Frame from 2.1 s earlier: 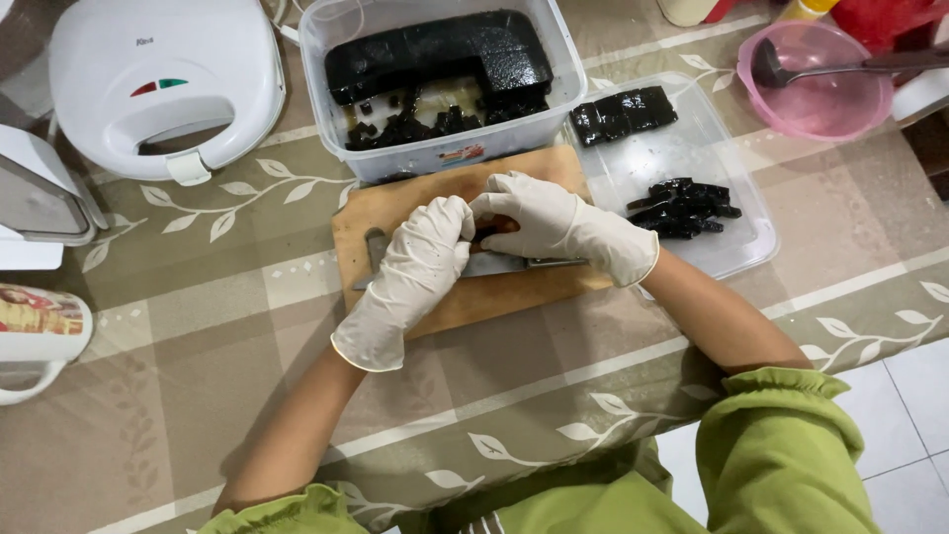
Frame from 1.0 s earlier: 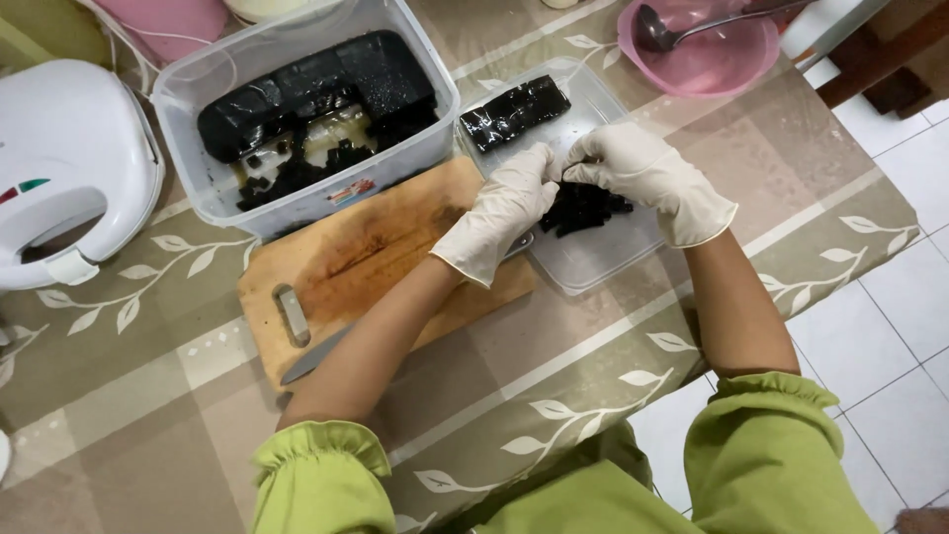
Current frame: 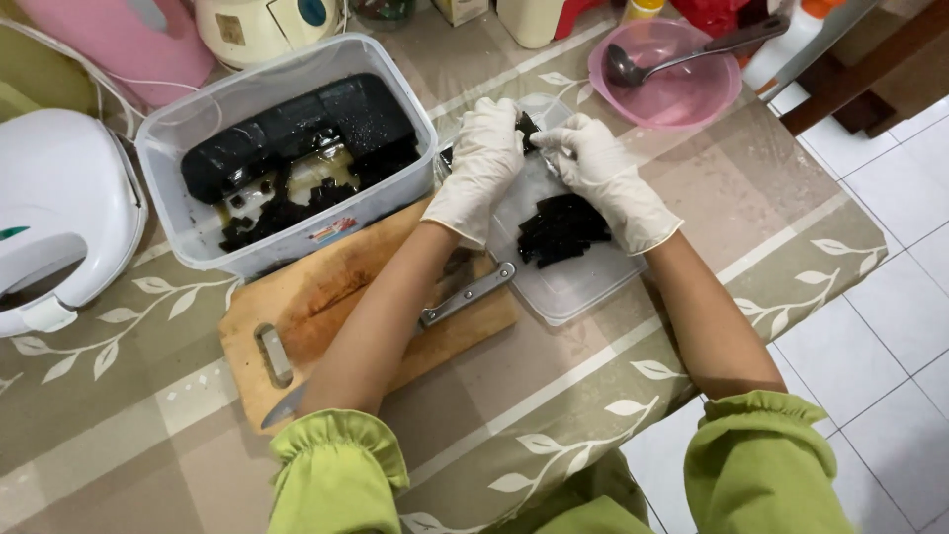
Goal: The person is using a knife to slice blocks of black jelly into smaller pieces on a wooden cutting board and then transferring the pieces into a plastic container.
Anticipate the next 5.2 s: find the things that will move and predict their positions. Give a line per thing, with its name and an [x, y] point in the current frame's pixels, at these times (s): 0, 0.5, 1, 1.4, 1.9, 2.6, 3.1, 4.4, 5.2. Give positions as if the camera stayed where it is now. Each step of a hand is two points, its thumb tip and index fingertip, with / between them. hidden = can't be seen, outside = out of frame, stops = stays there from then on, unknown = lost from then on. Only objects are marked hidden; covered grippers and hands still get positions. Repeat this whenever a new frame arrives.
steel kitchen knife: [426, 317] [426, 317] [426, 317] [426, 317] [426, 317] [426, 317] [426, 317] [426, 317] [433, 288]
small black jelly block: [525, 132] [525, 135] [524, 141] [531, 139] [525, 168] [368, 289] [361, 293] [349, 303] [349, 303]
left hand: [520, 133]/[514, 122] [524, 109]/[518, 102] [533, 115]/[527, 104] [534, 118]/[539, 109] [521, 162]/[515, 143] [365, 283]/[355, 273] [364, 288]/[354, 279] [336, 311]/[322, 286] [313, 289]/[288, 267]
right hand: [544, 140]/[552, 135] [545, 157]/[537, 146] [545, 159]/[533, 144] [549, 158]/[551, 121] [518, 190]/[522, 178] [371, 299]/[363, 280] [364, 314]/[354, 281] [411, 315]/[393, 289] [430, 312]/[406, 302]

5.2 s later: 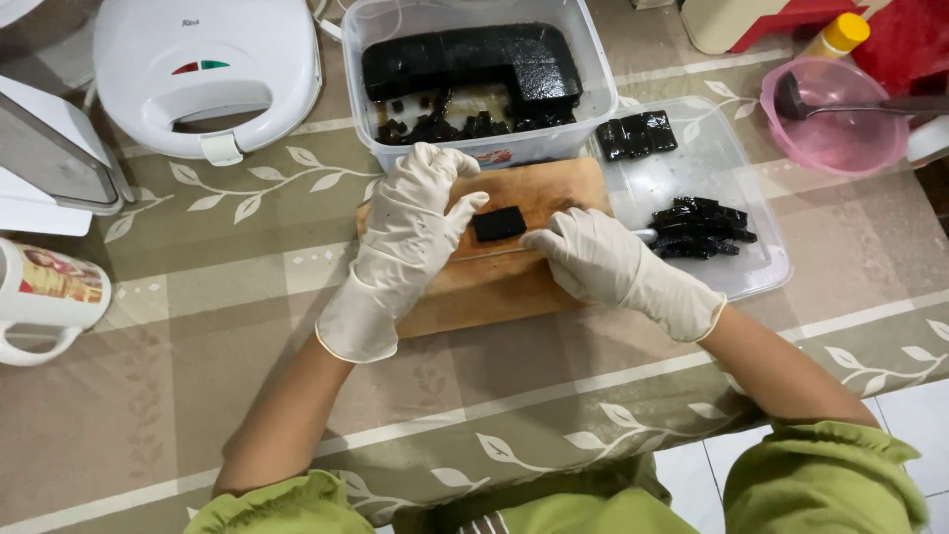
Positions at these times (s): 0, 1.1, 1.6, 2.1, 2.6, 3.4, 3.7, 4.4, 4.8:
steel kitchen knife: [522, 249] [532, 202] [533, 203] [530, 205] [548, 204] [565, 198] [562, 199] [551, 210] [555, 210]
left hand: [484, 197]/[470, 169] [555, 286]/[539, 237] stops
right hand: [552, 260]/[534, 244] [551, 190]/[553, 192] [552, 193]/[551, 197] [547, 197]/[544, 199] [560, 192]/[578, 186] [574, 186]/[590, 179] [569, 191]/[586, 181] [560, 199]/[586, 192] [556, 206]/[581, 198]

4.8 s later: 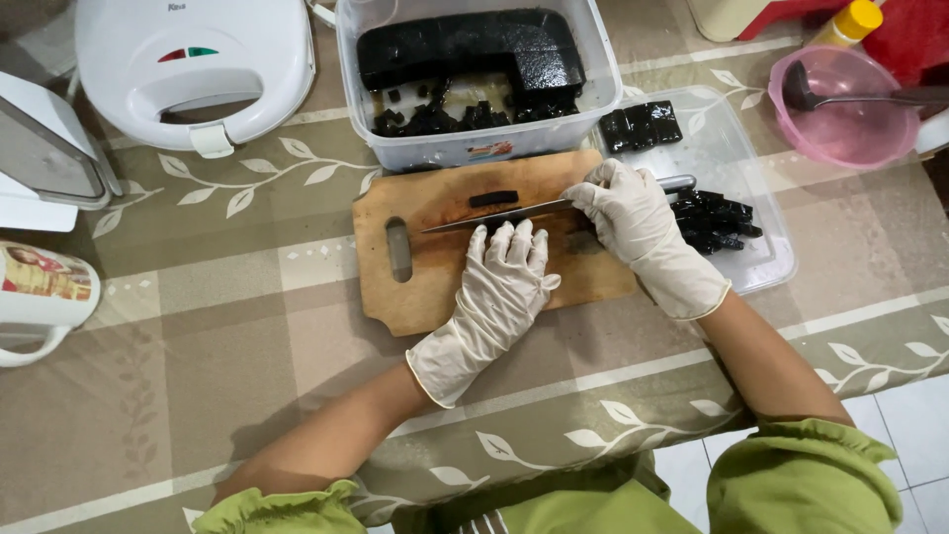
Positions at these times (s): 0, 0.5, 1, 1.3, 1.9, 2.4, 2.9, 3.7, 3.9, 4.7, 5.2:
steel kitchen knife: [556, 205] [557, 198] [524, 251] [505, 259] [499, 262] [508, 261] stops
small black jelly block: [500, 220] [496, 206] [501, 203] [499, 202] [500, 204] [506, 213] [499, 218] [500, 215] [514, 210] [704, 201] [722, 203]
left hand: [555, 280]/[543, 232] [556, 277]/[546, 235] [479, 197]/[476, 183] [494, 211]/[487, 191] [497, 213]/[486, 194] [490, 221]/[487, 202] [480, 215]/[474, 207] [475, 208]/[470, 198] [476, 206]/[472, 198] [529, 223]/[521, 213] [677, 226]/[673, 213]
right hand: [557, 201]/[583, 193] [562, 196]/[575, 185] [518, 239]/[535, 237] [535, 258]/[508, 250] [524, 275]/[518, 266] [528, 221]/[525, 203] [516, 224]/[512, 193] [517, 224]/[513, 203] [530, 218]/[527, 195] [719, 213]/[722, 193] [744, 222]/[743, 208]

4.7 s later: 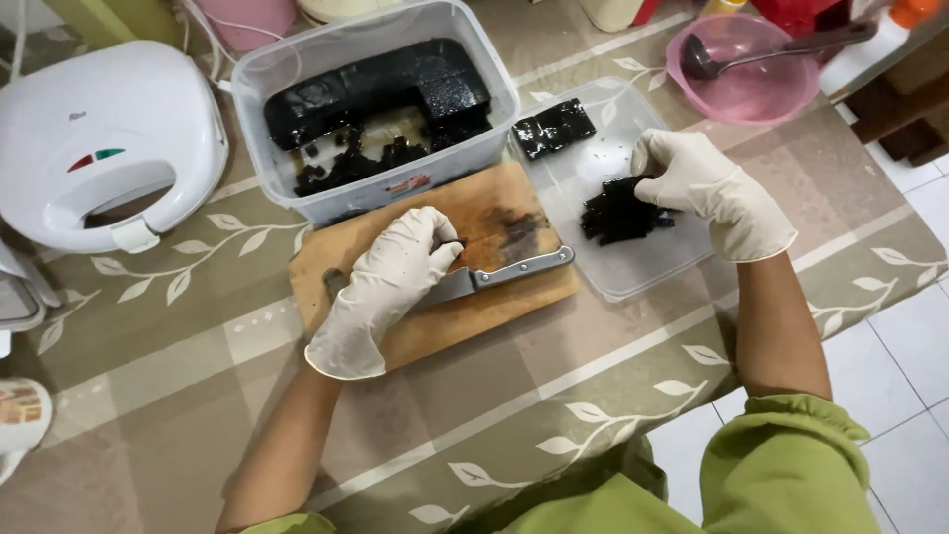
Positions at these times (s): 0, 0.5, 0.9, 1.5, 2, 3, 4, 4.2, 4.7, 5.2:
thin black jelly strip: [436, 258] [436, 258] [436, 258] [436, 258] [442, 254] [445, 253] [524, 220] [579, 195] [648, 179] [649, 185]
left hand: [457, 249]/[449, 240] [603, 219]/[596, 208] [622, 207]/[616, 195] [581, 212]/[579, 193] [436, 241]/[431, 224] [430, 260]/[419, 247] [509, 234]/[503, 217] [564, 209]/[557, 192] [631, 193]/[626, 170] [635, 191]/[629, 175]
right hand: [645, 197]/[642, 177] [670, 201]/[667, 187] [668, 196]/[667, 185] [665, 188]/[657, 176] [624, 194]/[617, 178] [455, 270]/[440, 238] [534, 231]/[528, 213] [593, 210]/[591, 185] [660, 187]/[657, 173] [669, 195]/[671, 188]

